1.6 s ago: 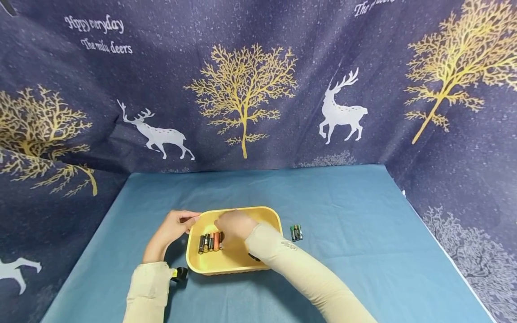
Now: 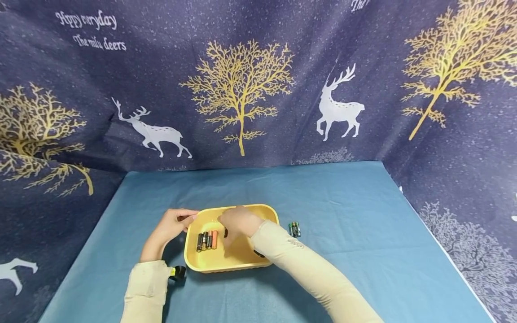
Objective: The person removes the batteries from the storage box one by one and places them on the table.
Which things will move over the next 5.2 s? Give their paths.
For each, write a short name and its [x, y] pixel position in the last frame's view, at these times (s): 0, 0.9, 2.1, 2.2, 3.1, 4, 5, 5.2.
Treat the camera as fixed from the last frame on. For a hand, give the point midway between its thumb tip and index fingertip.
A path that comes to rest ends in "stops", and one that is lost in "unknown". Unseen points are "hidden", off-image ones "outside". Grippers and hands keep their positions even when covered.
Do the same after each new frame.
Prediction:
black and silver battery: [226, 231] [235, 223] [266, 213] [269, 212] [297, 216] [302, 228] stops
right hand: [223, 242] [231, 224] [263, 215] [266, 215] [297, 219] [302, 231] [296, 220] [290, 215]

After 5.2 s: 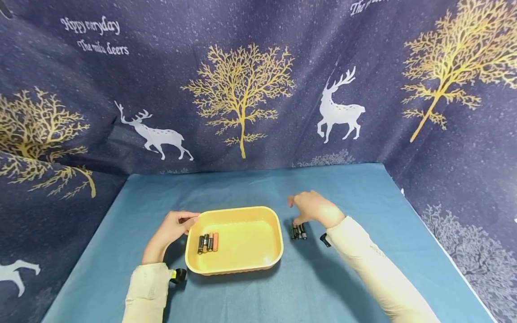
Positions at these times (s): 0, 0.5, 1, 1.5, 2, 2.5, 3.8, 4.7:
right hand: [291, 217] [273, 210] [252, 205] [236, 207] [219, 217] [213, 230] [215, 246] [219, 247]

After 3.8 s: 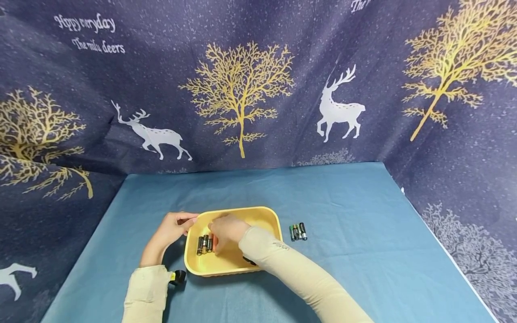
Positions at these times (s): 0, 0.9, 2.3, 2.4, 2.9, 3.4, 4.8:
orange battery: [215, 242] [220, 240] [242, 223] [244, 223] [258, 222] [277, 216] [307, 227]
right hand: [214, 247] [218, 248] [240, 228] [243, 228] [259, 227] [278, 224] [309, 233]

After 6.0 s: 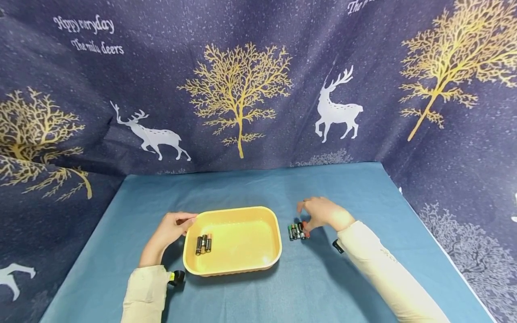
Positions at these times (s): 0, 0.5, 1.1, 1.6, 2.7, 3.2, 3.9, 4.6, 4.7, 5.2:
black battery with copper top: [208, 243] [208, 243] [208, 243] [208, 243] [208, 243] [209, 243] [211, 243] [216, 238] [217, 236] [229, 229]
right hand: [301, 222] [274, 209] [238, 205] [217, 217] [208, 245] [206, 246] [208, 247] [212, 240] [214, 241] [228, 234]

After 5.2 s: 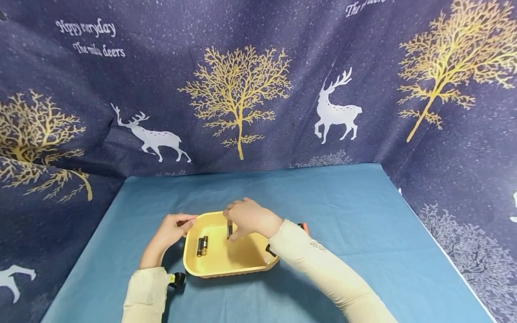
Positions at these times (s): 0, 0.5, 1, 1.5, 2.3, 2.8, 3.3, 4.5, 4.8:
black battery with copper top: [229, 230] [246, 224] [262, 219] [273, 218] [293, 216] [307, 221] [311, 229] stops
right hand: [229, 235] [245, 230] [261, 224] [272, 223] [292, 219] [307, 226] [311, 234] [300, 219] [278, 213]

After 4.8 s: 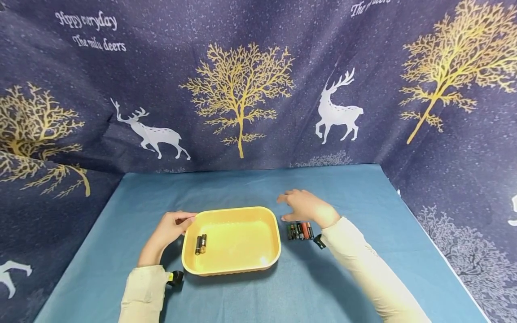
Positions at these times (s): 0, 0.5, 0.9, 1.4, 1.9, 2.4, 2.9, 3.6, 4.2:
black and gold battery: [204, 243] [204, 243] [204, 243] [204, 243] [204, 243] [204, 243] [204, 243] [213, 241] [223, 232]
right hand: [278, 212] [250, 208] [227, 214] [208, 229] [201, 243] [200, 245] [199, 248] [210, 246] [223, 236]

